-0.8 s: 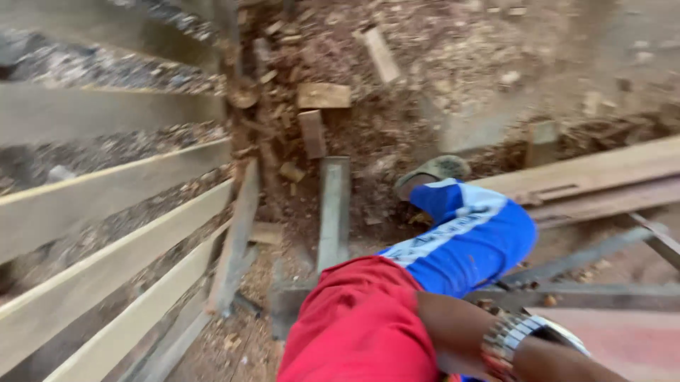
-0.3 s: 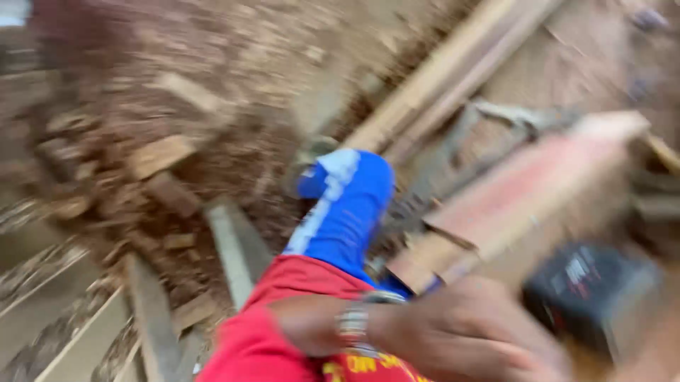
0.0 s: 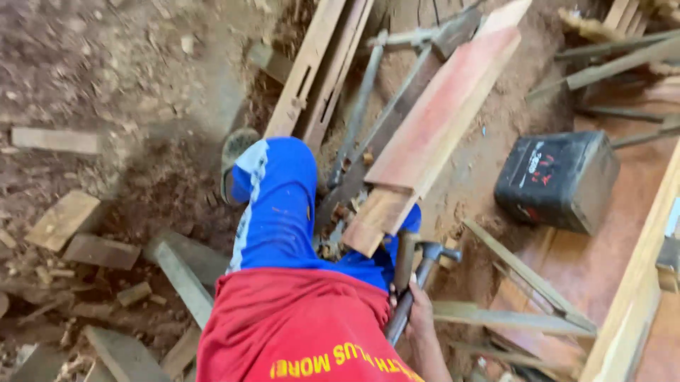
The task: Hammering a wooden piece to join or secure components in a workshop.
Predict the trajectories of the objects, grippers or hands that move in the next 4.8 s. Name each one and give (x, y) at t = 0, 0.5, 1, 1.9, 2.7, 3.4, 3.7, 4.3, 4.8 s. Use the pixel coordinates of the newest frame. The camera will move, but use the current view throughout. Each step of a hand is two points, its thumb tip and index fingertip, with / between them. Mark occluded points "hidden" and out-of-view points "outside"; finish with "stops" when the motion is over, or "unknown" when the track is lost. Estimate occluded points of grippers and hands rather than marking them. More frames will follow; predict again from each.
wide wooden plank with tenon ends: (444, 117) (444, 117) (444, 117) (444, 117) (444, 117) (444, 117) (444, 117) (444, 117) (463, 128)
claw hammer: (418, 284) (425, 298) (451, 350) (450, 357) (443, 380) (429, 363) (423, 358) (420, 358) (394, 369)
wood-handled chisel: (405, 261) (415, 272) (437, 320) (437, 324) (433, 343) (415, 329) (411, 324) (416, 320) (389, 337)
left hand: (388, 305)/(383, 293) outside (370, 270)/(378, 245) (328, 267)/(319, 266) (399, 283)/(396, 237) (342, 328)/(350, 309) (165, 205)/(177, 218) (418, 128)/(398, 92) (443, 164)/(443, 107)
right hand: (413, 275)/(397, 284) (423, 284)/(403, 291) (448, 341)/(431, 344) (448, 346)/(434, 343) (443, 364)/(428, 356) (428, 353)/(412, 351) (423, 346)/(403, 348) (414, 348)/(404, 339) (390, 361)/(382, 351)

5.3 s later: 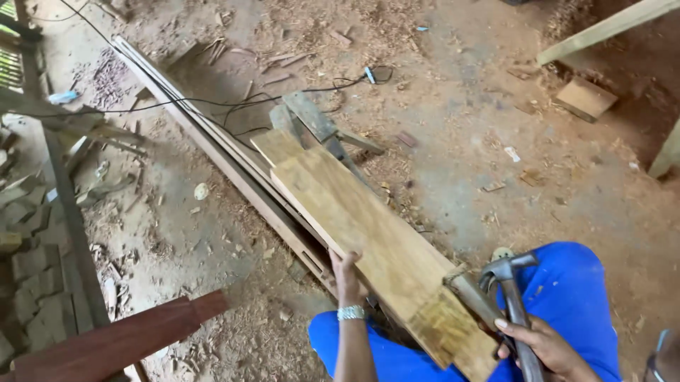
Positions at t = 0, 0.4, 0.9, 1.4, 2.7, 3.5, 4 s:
wide wooden plank with tenon ends: (363, 239) (361, 246) (355, 233) (360, 215) (352, 209) (352, 210) (352, 221)
claw hammer: (517, 313) (529, 318) (497, 323) (494, 296) (501, 273) (502, 276) (498, 288)
wood-handled chisel: (476, 302) (495, 307) (470, 296) (469, 276) (482, 257) (482, 259) (475, 270)
left hand: (356, 253)/(335, 233) (357, 277)/(347, 250) (343, 256)/(346, 244) (348, 260)/(341, 265) (376, 299)/(369, 275) (415, 219)/(404, 204) (407, 230)/(397, 213)
right hand: (498, 320)/(494, 323) (509, 329)/(507, 335) (478, 314)/(480, 324) (476, 290)/(475, 298) (483, 265)/(486, 274) (481, 273)/(491, 280) (475, 282)/(483, 291)

